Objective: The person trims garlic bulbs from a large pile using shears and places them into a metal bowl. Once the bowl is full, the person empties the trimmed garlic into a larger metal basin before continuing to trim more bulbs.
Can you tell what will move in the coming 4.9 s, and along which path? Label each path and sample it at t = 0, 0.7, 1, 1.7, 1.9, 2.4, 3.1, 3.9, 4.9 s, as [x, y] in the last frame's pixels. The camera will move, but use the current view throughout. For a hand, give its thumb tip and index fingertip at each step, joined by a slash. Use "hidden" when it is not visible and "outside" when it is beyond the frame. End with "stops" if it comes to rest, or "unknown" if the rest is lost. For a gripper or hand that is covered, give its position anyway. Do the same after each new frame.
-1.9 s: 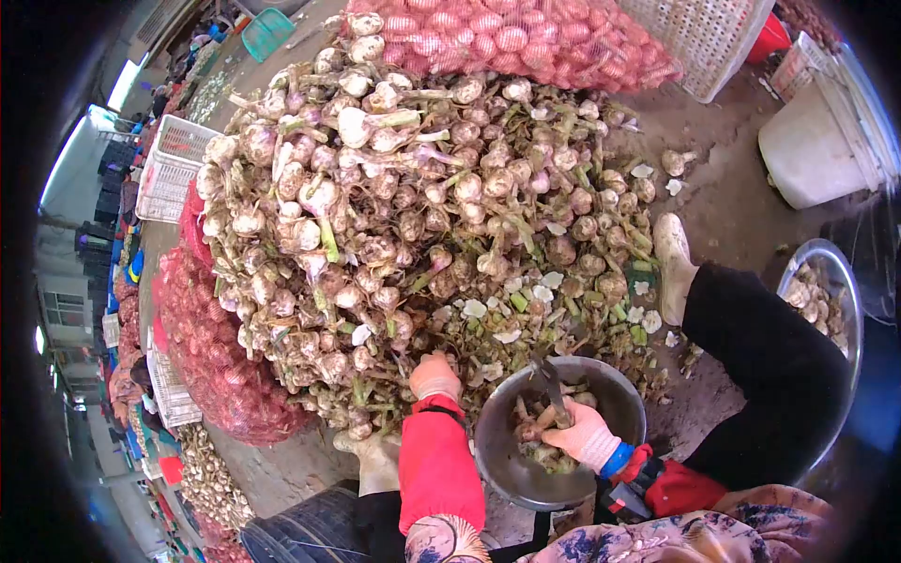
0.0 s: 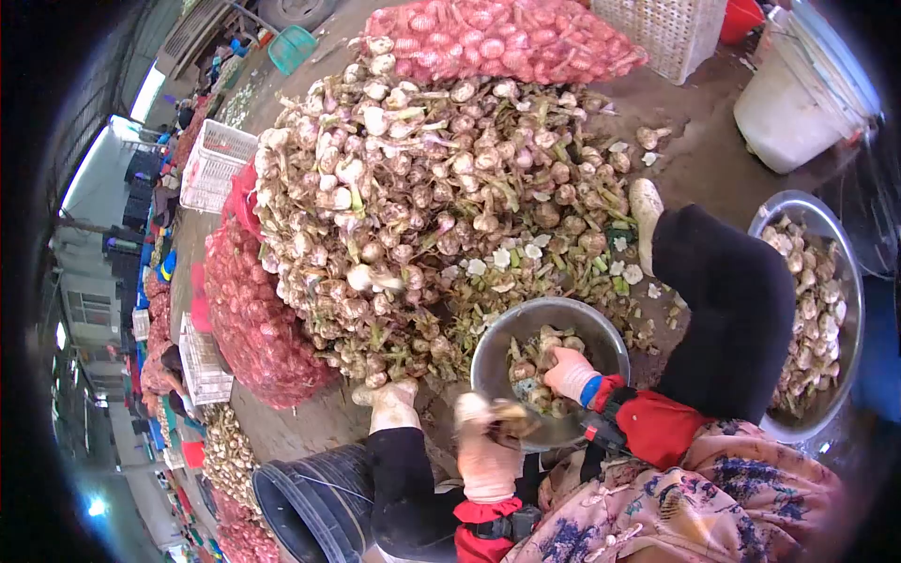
garlic trimming knife: hidden [530, 320] [524, 352] [531, 356] [510, 353] [521, 338] [533, 321] [509, 396] [491, 410]
garlic bulb: hidden [418, 283] [438, 334] [505, 440] [463, 433] [485, 425] hidden hidden hidden
garlic bulb: hidden hidden hidden hidden hidden hidden hidden [479, 419] [434, 424]
left hand: [500, 413]/[496, 401] [429, 306]/[422, 302] [454, 352]/[446, 331] [522, 438]/[495, 419] [491, 438]/[461, 418] [490, 436]/[489, 409] [454, 327]/[444, 330] [508, 429]/[471, 399] [437, 436]/[438, 412]
right hand: [545, 376]/[548, 359] [519, 361]/[528, 350] [507, 371]/[512, 356] [549, 384]/[546, 376] [537, 371]/[534, 360] [544, 381]/[538, 367] [519, 360]/[530, 346] [510, 415]/[501, 398] [518, 411]/[512, 400]

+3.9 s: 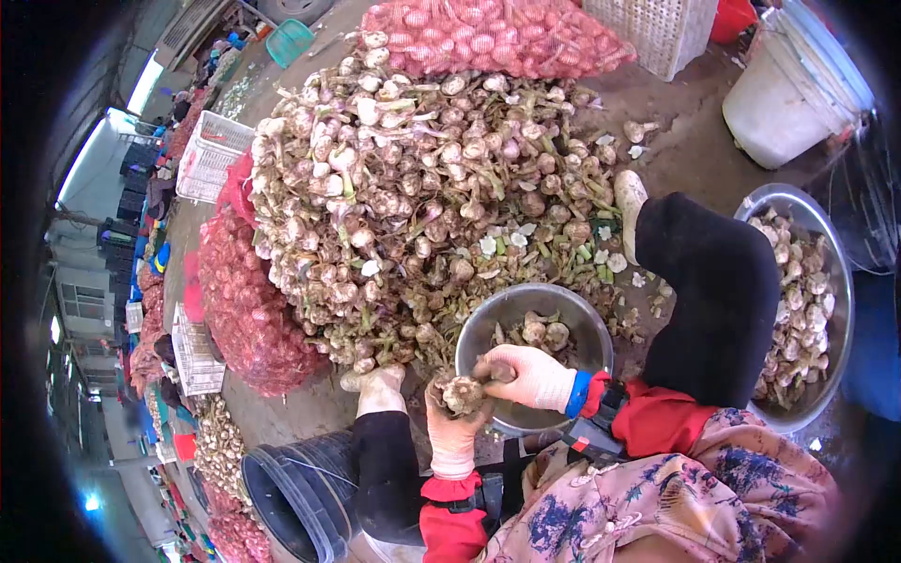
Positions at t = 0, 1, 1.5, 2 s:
garlic trimming knife: [489, 372] [472, 387] [536, 297] [522, 285]
garlic bulb: [460, 396] [415, 397] hidden hidden
left hand: [488, 406]/[453, 376] [417, 408]/[419, 386] [471, 334]/[454, 320] [476, 277]/[448, 265]
right hand: [489, 390]/[481, 374] [498, 389]/[493, 378] [518, 329]/[520, 319] [506, 320]/[506, 313]

